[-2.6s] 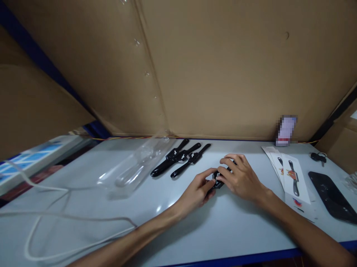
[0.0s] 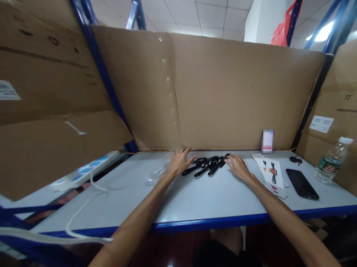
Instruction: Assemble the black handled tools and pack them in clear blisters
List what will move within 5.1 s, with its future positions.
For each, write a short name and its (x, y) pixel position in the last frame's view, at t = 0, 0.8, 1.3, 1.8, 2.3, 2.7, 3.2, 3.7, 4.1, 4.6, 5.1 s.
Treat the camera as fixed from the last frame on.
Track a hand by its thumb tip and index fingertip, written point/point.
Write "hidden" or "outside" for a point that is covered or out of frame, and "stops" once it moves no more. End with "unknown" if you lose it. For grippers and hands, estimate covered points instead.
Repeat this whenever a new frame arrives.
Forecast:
black handled tool: (220, 164) (222, 163) (222, 163) hidden hidden hidden (234, 167) (235, 167) (241, 167) (240, 157) (225, 167)
black handled tool: (196, 165) (203, 161) (216, 165) stops
black handled tool: (205, 162) (205, 162) (205, 167) (214, 170) (220, 180) stops
black handled tool: (208, 166) (208, 166) (213, 170) (222, 173) (231, 174) (229, 175) stops
clear plastic blister: (163, 169) (163, 169) (184, 164) (197, 168) (193, 166) (195, 163) (195, 158) (194, 157) (195, 158) (200, 160) (196, 176)
left hand: (195, 157)/(192, 149) (200, 163)/(199, 158) (201, 156)/(198, 156) (207, 159)/(208, 158) (196, 152)/(199, 149) (193, 151)/(202, 153) (190, 150)/(200, 151) (188, 148)/(200, 148) (190, 149)/(201, 149) (196, 151)/(206, 152) (207, 159)/(216, 164)
right hand: (225, 160)/(225, 158) (221, 163)/(222, 160) (212, 174)/(211, 166) (213, 169)/(214, 163) (220, 164)/(220, 163) (224, 161)/(225, 163) (235, 158)/(234, 158) (231, 162)/(237, 164) (235, 167)/(240, 162) (235, 153)/(236, 155) (229, 166)/(224, 163)

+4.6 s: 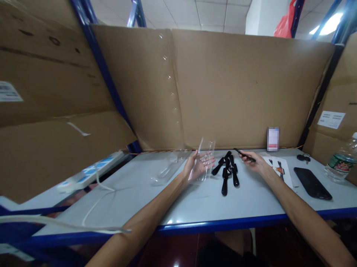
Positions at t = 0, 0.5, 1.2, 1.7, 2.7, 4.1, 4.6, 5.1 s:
black handled tool: (245, 156) (230, 166) (227, 168) (229, 165) (225, 170) (219, 174) (207, 157) (202, 157)
clear plastic blister: (205, 159) (200, 176) (203, 188) (202, 187) (205, 182) (208, 187) (205, 164) (201, 163)
left hand: (200, 150)/(210, 151) (212, 158)/(221, 163) (220, 179)/(222, 180) (218, 175)/(221, 177) (218, 161)/(222, 173) (220, 177)/(226, 172) (208, 157)/(209, 156) (201, 154)/(203, 156)
right hand: (240, 152)/(241, 153) (234, 165)/(229, 163) (233, 163)/(229, 157) (235, 158)/(235, 151) (232, 162)/(233, 161) (238, 160)/(230, 151) unknown

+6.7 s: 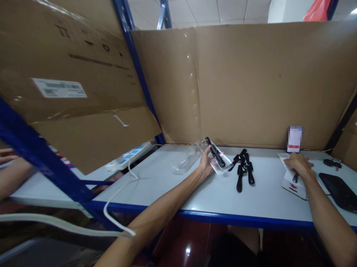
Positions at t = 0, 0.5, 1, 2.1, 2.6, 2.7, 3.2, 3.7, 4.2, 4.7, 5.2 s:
black handled tool: (215, 152) (215, 156) (218, 157) (217, 157) (217, 156) (219, 158) (221, 162) (226, 166) (225, 167) (225, 152) (224, 160)
clear plastic blister: (215, 156) (216, 160) (217, 159) (216, 159) (216, 160) (219, 161) (221, 164) (222, 169) (222, 170) (222, 152) (223, 160)
printed backing card: (295, 177) (293, 169) (299, 175) (263, 161) (266, 164) (266, 164) (267, 163) (264, 163) (280, 173) stops
left hand: (212, 146)/(215, 148) (211, 150)/(215, 150) (213, 149)/(216, 150) (207, 148)/(216, 149) (210, 147)/(219, 148) (216, 149)/(222, 149) (222, 152)/(224, 152) (227, 153)/(235, 160) (224, 146)/(238, 158) (226, 157)/(229, 145) (217, 150)/(225, 154)
right hand: (286, 159)/(290, 160) (279, 152)/(282, 152) (288, 165)/(290, 160) (257, 163)/(258, 155) (260, 162)/(264, 160) (259, 163)/(265, 160) (260, 163)/(265, 161) (253, 158)/(250, 144) (244, 160)/(239, 154) (243, 159)/(244, 159) (232, 168)/(235, 170)

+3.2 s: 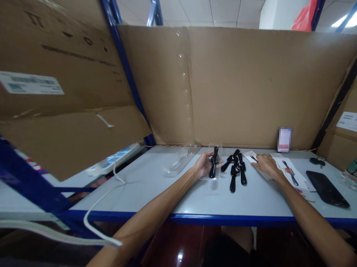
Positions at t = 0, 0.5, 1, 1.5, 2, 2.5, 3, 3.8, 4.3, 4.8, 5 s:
black handled tool: (214, 162) (219, 167) (219, 168) (218, 153) (218, 161) (223, 151) (242, 144) (241, 144) stops
clear plastic blister: (214, 165) (215, 170) (215, 170) (215, 153) (217, 161) (222, 151) (242, 144) (241, 144) stops
stack of clear plastic blisters: (178, 162) (178, 162) (178, 162) (178, 162) (178, 162) (178, 162) (182, 158) (196, 153) (185, 150) stops
printed backing card: (259, 163) (257, 163) (272, 172) stops
left hand: (215, 153)/(218, 153) (221, 153)/(228, 160) (218, 147)/(232, 159) (219, 158)/(222, 146) (210, 151)/(218, 155) (218, 146)/(226, 152) (187, 156)/(188, 149) (213, 147)/(215, 147) (187, 141)/(187, 140) (194, 152)/(192, 150) (189, 157)/(191, 152)
right hand: (252, 163)/(257, 160) (246, 158)/(243, 145) (237, 161)/(233, 154) (236, 160)/(237, 160) (225, 169)/(228, 171) (233, 162)/(233, 165) (248, 151)/(248, 153) (247, 151)/(248, 154) (245, 152)/(246, 155) stops

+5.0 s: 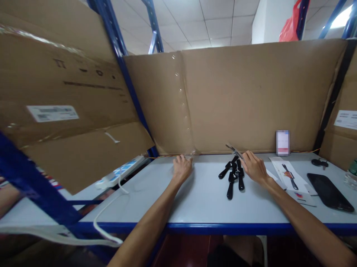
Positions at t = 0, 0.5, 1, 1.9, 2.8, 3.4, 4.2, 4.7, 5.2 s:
black handled tool: (235, 151) (235, 152) (235, 153) (235, 152) (210, 161) (210, 160) (211, 162) (211, 158) (211, 157)
clear plastic blister: (235, 151) (235, 152) (235, 153) (235, 152) (210, 161) (210, 160) (211, 163) (213, 157) (211, 157)
stack of clear plastic blisters: (186, 161) (177, 168) (186, 162) (185, 166) (181, 171) stops
printed backing card: (272, 176) (272, 176) (272, 176) (272, 176) (256, 167) (233, 186) (231, 204) (220, 182) (221, 187)
left hand: (190, 165)/(191, 160) (193, 160)/(189, 152) (192, 163)/(189, 162) (208, 151)/(209, 149) (202, 155)/(211, 154) (201, 155)/(210, 152) (203, 156)/(213, 154) stops
right hand: (241, 158)/(243, 161) (240, 158)/(242, 161) (241, 158)/(242, 161) (240, 159)/(242, 162) (255, 170)/(259, 165) (240, 202)/(242, 186) (234, 222)/(236, 204) (217, 190)/(224, 182) (233, 210)/(233, 221)

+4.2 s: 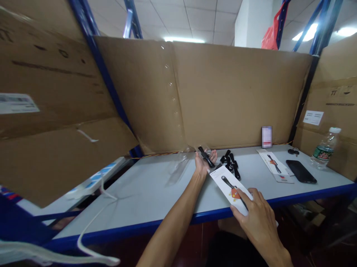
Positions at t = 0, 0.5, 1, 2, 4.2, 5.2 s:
clear plastic blister: (206, 158) (207, 153) (206, 153) (209, 157) (259, 164) (259, 162)
stack of clear plastic blisters: (178, 168) (178, 168) (178, 168) (178, 168) (180, 161) (188, 156)
printed backing card: (232, 189) (221, 172) (222, 177) (210, 157) (259, 161) (259, 160)
left hand: (197, 152)/(207, 150) (199, 152)/(209, 151) (198, 152)/(209, 149) (201, 151)/(211, 146) (174, 160)/(172, 161) (190, 160)/(181, 158)
right hand: (236, 204)/(235, 189) (218, 180)/(222, 173) (237, 192)/(235, 203) (216, 161)/(216, 173) (269, 175)/(264, 178) (269, 176)/(264, 178)

